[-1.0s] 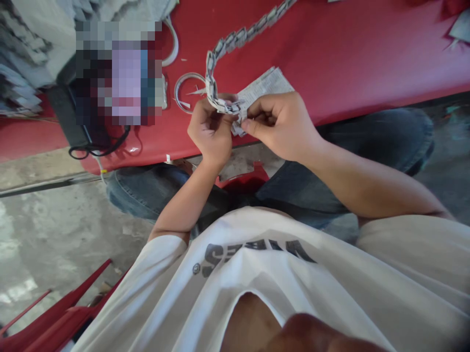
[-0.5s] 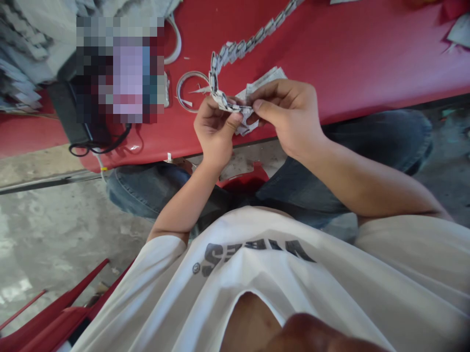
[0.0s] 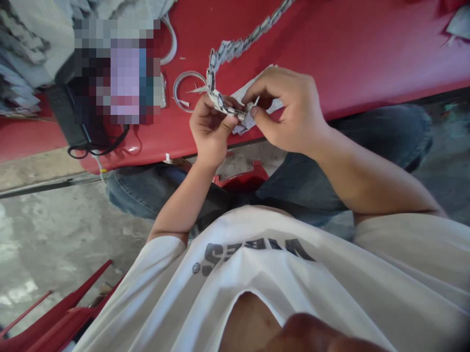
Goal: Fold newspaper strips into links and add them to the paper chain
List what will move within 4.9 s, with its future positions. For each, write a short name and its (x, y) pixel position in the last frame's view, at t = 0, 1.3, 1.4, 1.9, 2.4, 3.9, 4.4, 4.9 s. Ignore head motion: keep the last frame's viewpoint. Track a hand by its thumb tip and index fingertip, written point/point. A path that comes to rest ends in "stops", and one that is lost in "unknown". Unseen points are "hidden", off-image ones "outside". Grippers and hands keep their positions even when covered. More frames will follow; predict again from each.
folded newspaper link chain: (216, 59) (223, 75) (222, 76) (226, 76) (224, 79) (222, 78) (227, 79) (227, 80)
left hand: (231, 117)/(226, 108) (231, 123)/(232, 114) (228, 123)/(230, 114) (228, 127)/(228, 118) (232, 129)/(232, 121) (235, 121)/(232, 120) stops
right hand: (241, 114)/(246, 111) (244, 123)/(242, 122) (244, 124)/(240, 123) (243, 128)/(234, 130) (239, 133)/(236, 136) (234, 130)/(241, 119) (242, 128)/(247, 122) (242, 132)/(244, 123)

